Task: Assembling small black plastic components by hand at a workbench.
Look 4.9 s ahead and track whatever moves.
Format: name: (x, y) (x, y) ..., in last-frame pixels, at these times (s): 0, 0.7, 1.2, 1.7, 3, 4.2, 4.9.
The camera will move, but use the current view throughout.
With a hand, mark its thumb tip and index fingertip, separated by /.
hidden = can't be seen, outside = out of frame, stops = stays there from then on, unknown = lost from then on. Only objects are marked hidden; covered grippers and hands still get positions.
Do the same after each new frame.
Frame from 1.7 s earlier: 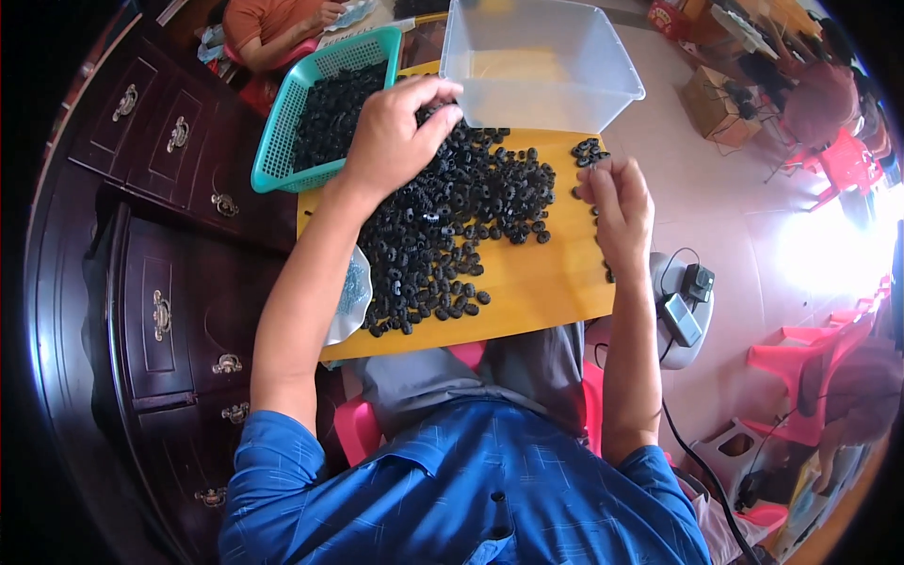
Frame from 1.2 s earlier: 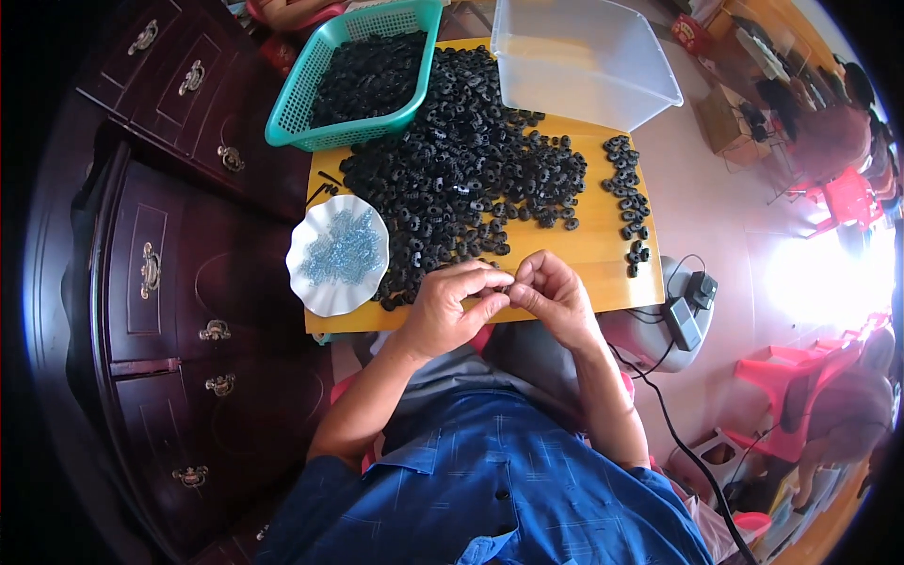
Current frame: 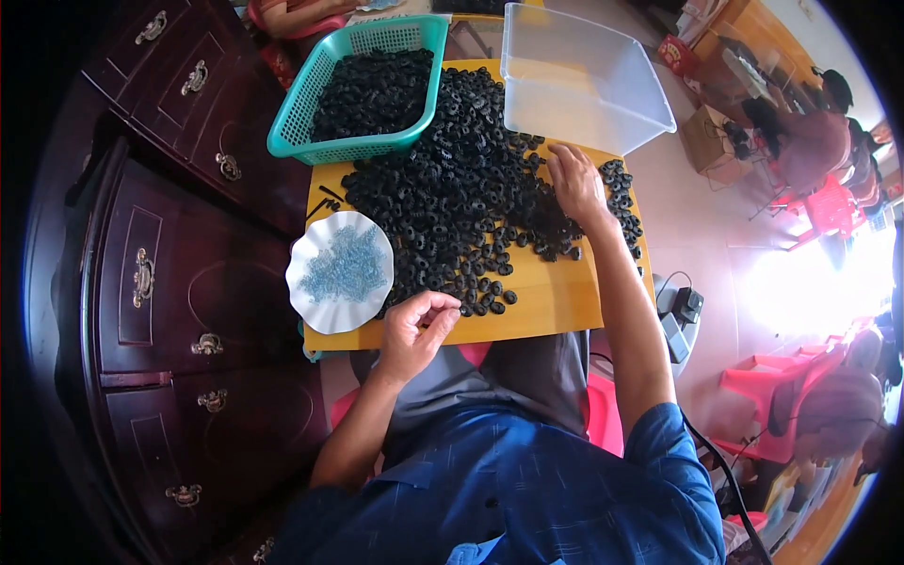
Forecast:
clear plastic bin: (579, 79) (579, 79) (578, 76) (576, 81) (601, 71) (580, 90) (580, 90)
right hand: (552, 159)/(551, 149) (586, 146)/(583, 132) (548, 101)/(564, 95) (568, 117)/(581, 99) (613, 107)/(610, 101) (604, 178)/(604, 170) (562, 246)/(563, 236)

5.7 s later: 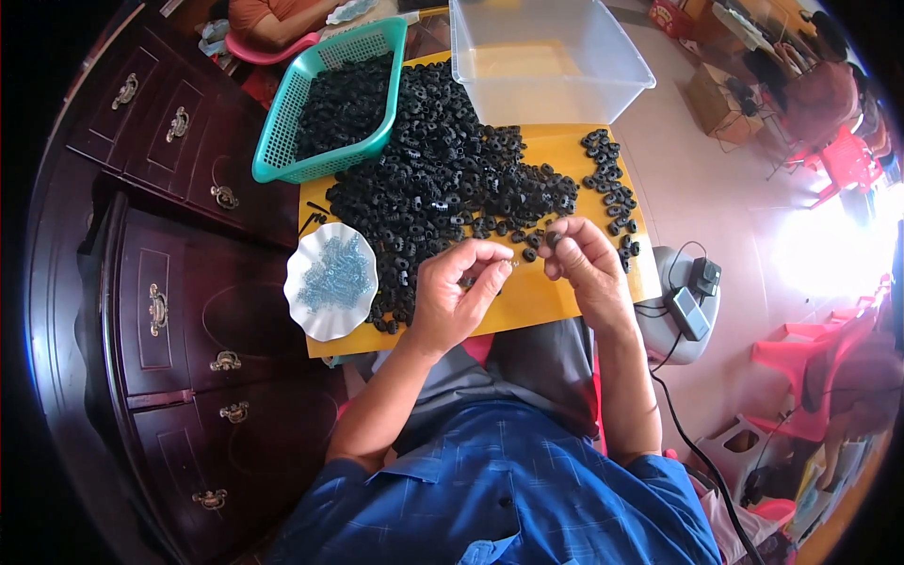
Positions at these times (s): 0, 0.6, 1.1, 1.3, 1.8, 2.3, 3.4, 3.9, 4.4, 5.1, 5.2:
black plastic oval ring: (554, 240) (551, 251) (545, 256) (543, 255) (538, 260) (585, 233) (566, 243) (539, 260) (533, 266) (518, 277) (519, 278)
left hand: (503, 264)/(505, 258) (527, 260)/(526, 255) (535, 260)/(537, 253) (533, 259)/(535, 251) (530, 266)/(533, 252) (524, 260)/(526, 246) (524, 236)/(526, 235) (515, 253)/(515, 245) (520, 268)/(519, 264) (506, 279)/(509, 275) (507, 276)/(512, 273)
right hand: (563, 236)/(552, 231) (563, 246)/(549, 237) (558, 250)/(543, 244) (556, 250)/(540, 245) (547, 254)/(535, 250) (600, 231)/(589, 228) (579, 241)/(571, 236) (550, 258)/(544, 251) (543, 263)/(538, 258) (521, 279)/(523, 277) (519, 278)/(521, 277)

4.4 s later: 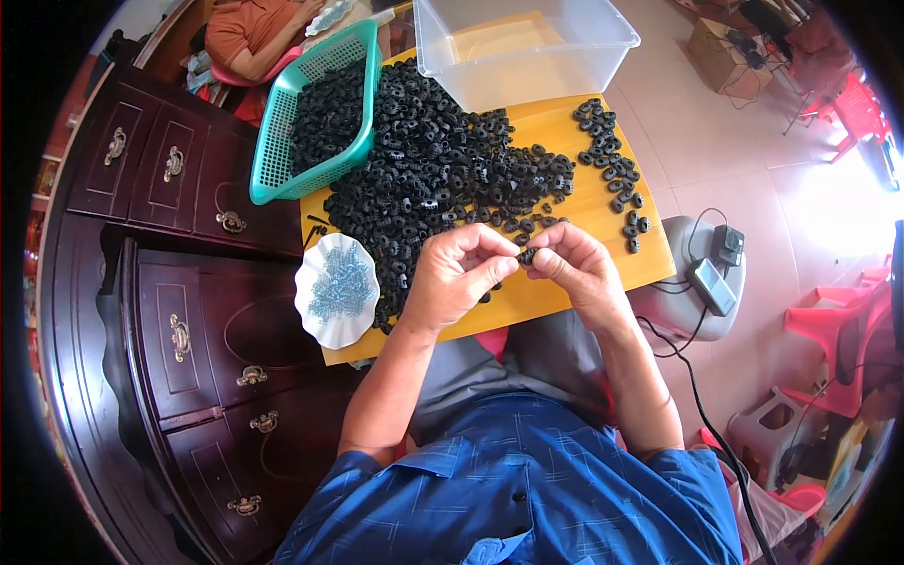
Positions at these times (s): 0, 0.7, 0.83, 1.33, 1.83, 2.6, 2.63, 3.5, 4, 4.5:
black plastic oval ring: (527, 257) (515, 268) (515, 270) (540, 243) (537, 251) (510, 272) (508, 272) hidden hidden hidden
left hand: (513, 261)/(512, 256) (503, 272)/(505, 268) (502, 270)/(506, 266) (533, 263)/(524, 215) (526, 272)/(530, 246) (510, 283)/(507, 254) (508, 281)/(504, 250) (337, 288)/(328, 262) (345, 300)/(340, 281) (344, 298)/(344, 279)
right hand: (538, 253)/(533, 248) (518, 270)/(522, 267) (516, 270)/(518, 269) (550, 243)/(541, 241) (544, 253)/(533, 249) (524, 263)/(507, 267) (523, 263)/(507, 267) (506, 281)/(499, 281) (500, 292)/(492, 288) (500, 292)/(492, 289)

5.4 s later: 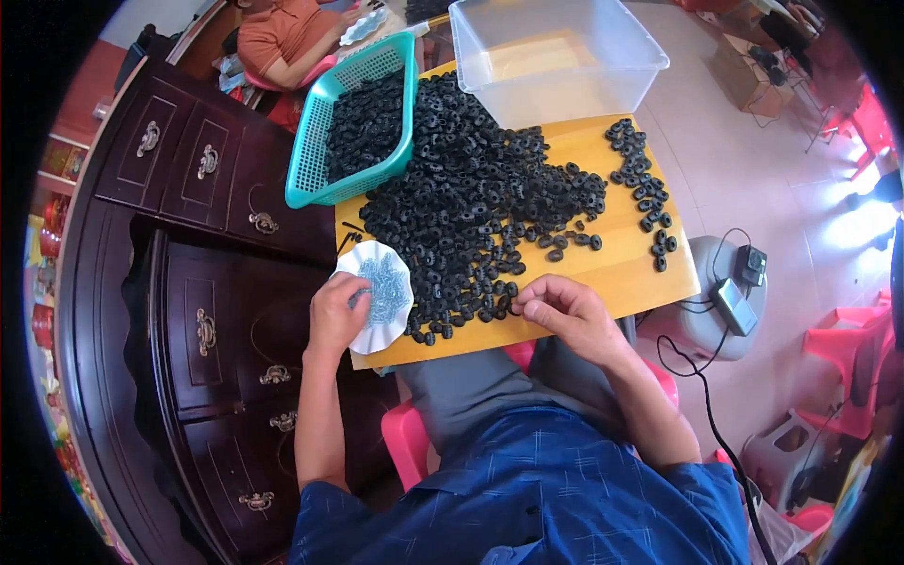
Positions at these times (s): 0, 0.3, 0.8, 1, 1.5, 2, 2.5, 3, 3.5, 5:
pinch of small bluish pins: (359, 295) (361, 274) (532, 143) (569, 114) (561, 100) (562, 100) (442, 163) (359, 299) (383, 279) hidden
left hand: (366, 295)/(366, 286) (369, 276)/(369, 267) (534, 149)/(537, 139) (565, 117)/(568, 111) (556, 96)/(567, 94) (557, 95)/(567, 90) (430, 159)/(436, 149) (354, 301)/(358, 292) (380, 286)/(384, 270) (505, 315)/(510, 301)

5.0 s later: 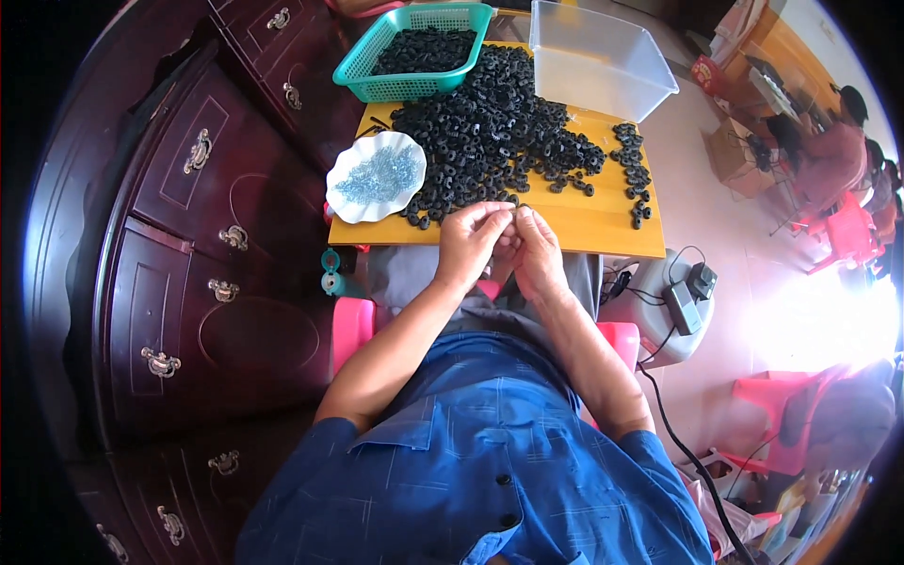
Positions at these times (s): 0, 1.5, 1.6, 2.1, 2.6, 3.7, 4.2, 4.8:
black plastic oval ring: hidden (587, 183) (587, 185) (540, 224) (515, 238) (495, 234) (491, 232) (488, 231)
small black plastic insert: hidden hidden hidden hidden hidden hidden (598, 179) (518, 215)
left hand: (506, 215)/(511, 209) (476, 226)/(478, 222) (478, 226)/(478, 223) (514, 225)/(515, 217) (505, 231)/(506, 224) (497, 241)/(500, 227) (495, 239)/(496, 224) (486, 236)/(486, 223)
right hand: (523, 208)/(511, 216) (588, 187)/(593, 183) (586, 189)/(594, 186) (550, 225)/(545, 219) (524, 240)/(522, 234) (601, 180)/(599, 176) (601, 183)/(603, 181) (525, 213)/(519, 210)

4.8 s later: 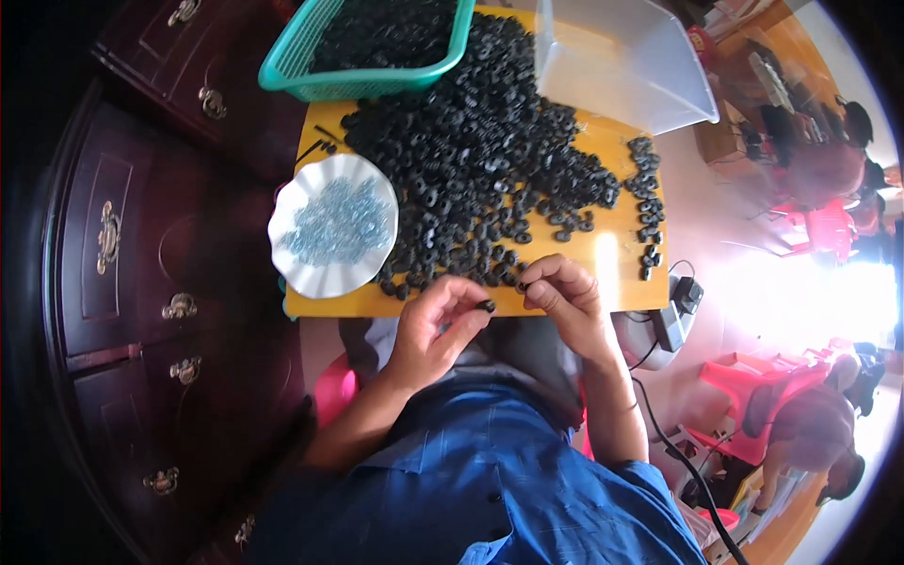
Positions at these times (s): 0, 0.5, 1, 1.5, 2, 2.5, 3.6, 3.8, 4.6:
small black plastic insert: (523, 287) (505, 297) (498, 303) hidden hidden hidden hidden hidden hidden
left hand: (484, 314)/(483, 296) (479, 304)/(483, 289) (482, 305)/(485, 293) (476, 301)/(478, 296) (485, 313)/(483, 267) (473, 306)/(480, 281) (477, 303)/(482, 288) (479, 306)/(484, 292) (482, 313)/(486, 299)
right hand: (532, 286)/(524, 280) (513, 299)/(507, 288) (503, 303)/(506, 297) (488, 302)/(493, 298) (496, 295)/(488, 289) (482, 300)/(474, 296) (468, 46)/(475, 18) (549, 130)/(546, 117) (590, 248)/(591, 239)

